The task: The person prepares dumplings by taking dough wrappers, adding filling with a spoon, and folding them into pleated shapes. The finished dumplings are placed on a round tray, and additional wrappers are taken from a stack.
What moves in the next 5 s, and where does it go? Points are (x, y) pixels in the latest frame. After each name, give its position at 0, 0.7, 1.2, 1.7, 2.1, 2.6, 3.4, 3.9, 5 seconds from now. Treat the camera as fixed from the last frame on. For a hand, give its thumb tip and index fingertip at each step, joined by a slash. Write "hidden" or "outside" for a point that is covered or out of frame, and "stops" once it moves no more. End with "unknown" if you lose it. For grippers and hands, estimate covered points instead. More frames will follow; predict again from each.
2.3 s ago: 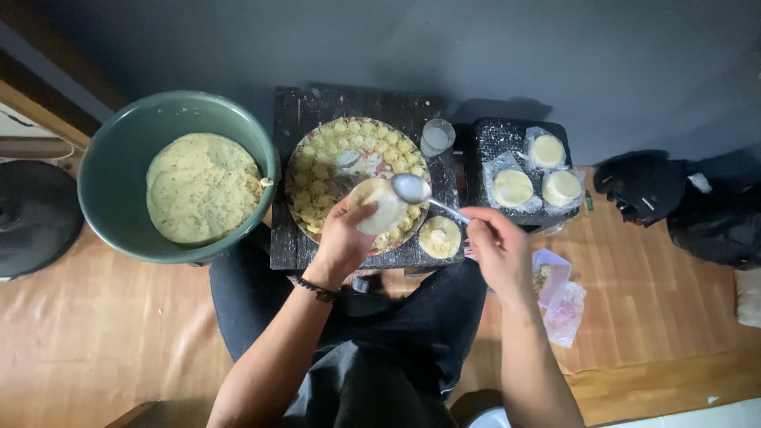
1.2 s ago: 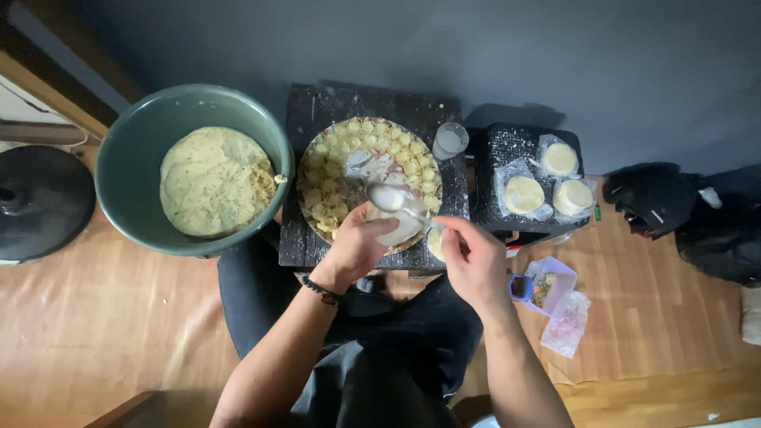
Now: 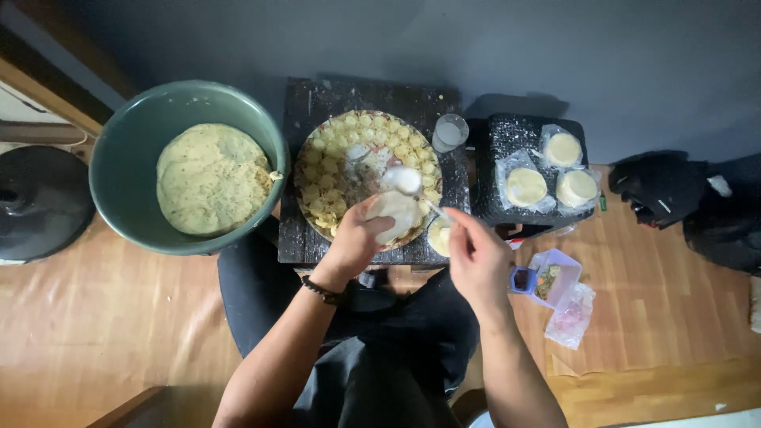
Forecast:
metal spoon: (419, 194) (418, 202) (467, 149) (459, 141) hidden hidden hidden hidden hidden
dumpling wrapper: (394, 215) (385, 207) (373, 198) (380, 201) (401, 201) (387, 228) (393, 228) (401, 223) (406, 223)
lump of filling: (450, 236) (450, 236) (450, 236) (450, 236) hidden hidden (447, 232) (443, 225) (405, 219)
left hand: (406, 219)/(408, 198) (383, 209)/(386, 174) (366, 197)/(371, 163) (382, 206)/(376, 167) (402, 203)/(396, 172) (364, 193)/(404, 184) (376, 196)/(403, 204) (376, 192)/(410, 193) (419, 222)/(420, 207)
right hand: (459, 227)/(447, 212) (459, 236)/(450, 223) (487, 169)/(479, 161) (459, 148)/(470, 141) (410, 207)/(415, 208) (398, 218)/(393, 205) (446, 241)/(446, 229) (449, 226)/(449, 207) (423, 231)/(428, 219)

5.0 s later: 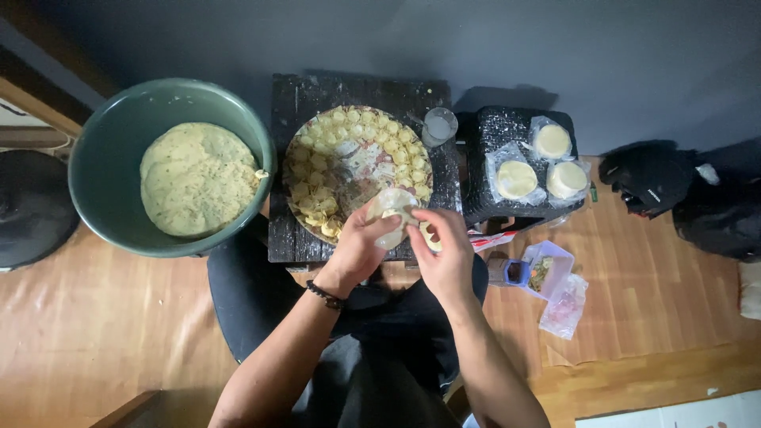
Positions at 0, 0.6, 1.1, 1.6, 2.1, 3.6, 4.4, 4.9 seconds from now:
dumpling wrapper: (392, 218) (394, 225) (390, 231) (394, 235) (393, 238) (387, 232) stops
left hand: (405, 216)/(406, 201) (406, 215)/(412, 202) (401, 225)/(402, 216) (409, 231)/(407, 217) (416, 231)/(413, 216) (392, 220)/(391, 210) (418, 231)/(410, 218) (404, 232)/(400, 213)
right hand: (410, 225)/(414, 213) (409, 219)/(413, 215) (407, 228)/(411, 225) (408, 231)/(404, 224) (411, 231)/(410, 226) (399, 237)/(406, 229) (413, 237)/(411, 227) (404, 236)/(404, 228)

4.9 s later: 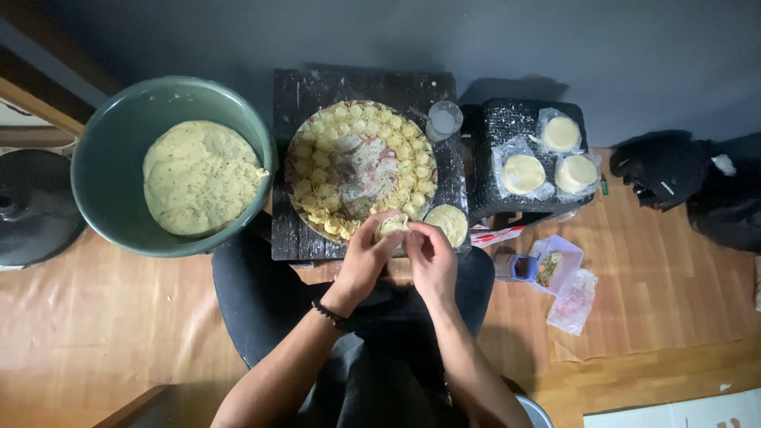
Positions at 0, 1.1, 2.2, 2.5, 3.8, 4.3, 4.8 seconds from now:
dumpling wrapper: (392, 228) (400, 245) (402, 227) (406, 233) (400, 247) (403, 251) (397, 240)
left hand: (408, 231)/(404, 211) (404, 235)/(411, 221) (419, 237)/(413, 206) (416, 261)/(415, 219) (436, 266)/(431, 219) (438, 272)/(432, 239) (431, 246)/(415, 234)
right hand: (408, 235)/(408, 226) (411, 247)/(416, 237) (411, 241)/(416, 229) (423, 234)/(423, 227) (418, 249)/(418, 237) (415, 261)/(418, 244) (431, 237)/(423, 230)

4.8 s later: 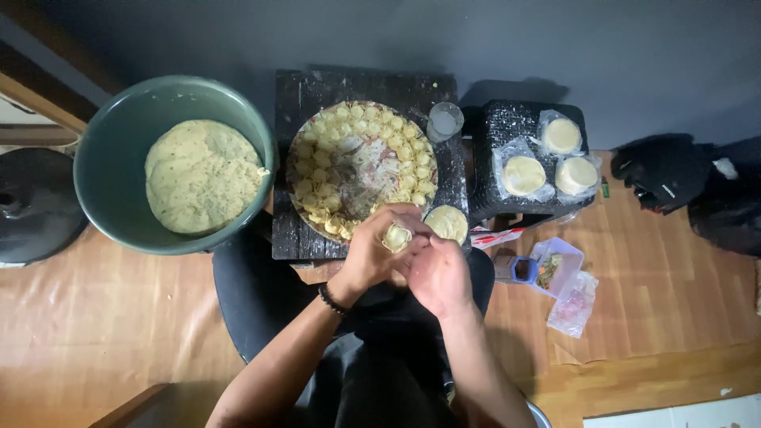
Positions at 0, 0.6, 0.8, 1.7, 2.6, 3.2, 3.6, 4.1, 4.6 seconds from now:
dumpling wrapper: (396, 238) (401, 241) (397, 235) (394, 238) (378, 232) (387, 239) (382, 236) (385, 235) (378, 233)
left hand: (430, 244)/(414, 232) (425, 238)/(414, 230) (421, 230)/(409, 225) (420, 241)/(405, 229) (414, 242)/(400, 234) (414, 231)/(395, 230) (410, 227)/(397, 225) (410, 232)/(395, 229) (401, 236)/(388, 231)
right hand: (430, 236)/(422, 228) (394, 238)/(410, 206) (394, 234)/(407, 204) (411, 228)/(402, 214) (396, 239)/(388, 215) (382, 238)/(394, 204) (411, 228)/(411, 206) (404, 229)/(405, 203) (409, 227)/(404, 214)

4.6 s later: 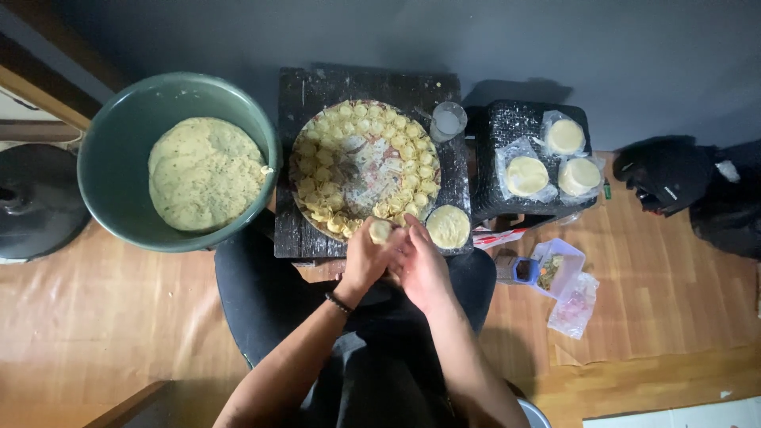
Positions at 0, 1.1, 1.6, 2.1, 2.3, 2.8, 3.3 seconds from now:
dumpling wrapper: (380, 232) (396, 255) (382, 223) (359, 210) (361, 212) hidden hidden
left hand: (404, 235)/(391, 230) (415, 259)/(409, 250) (387, 252)/(377, 220) (324, 219)/(324, 218) (331, 220)/(331, 217) (304, 213)/(305, 204) (297, 210)/(296, 212)
right hand: (412, 226)/(407, 213) (415, 237)/(415, 219) (381, 235)/(377, 214) (375, 208)/(363, 208) (378, 214)/(362, 213) (407, 204)/(408, 185) (408, 228)/(413, 227)

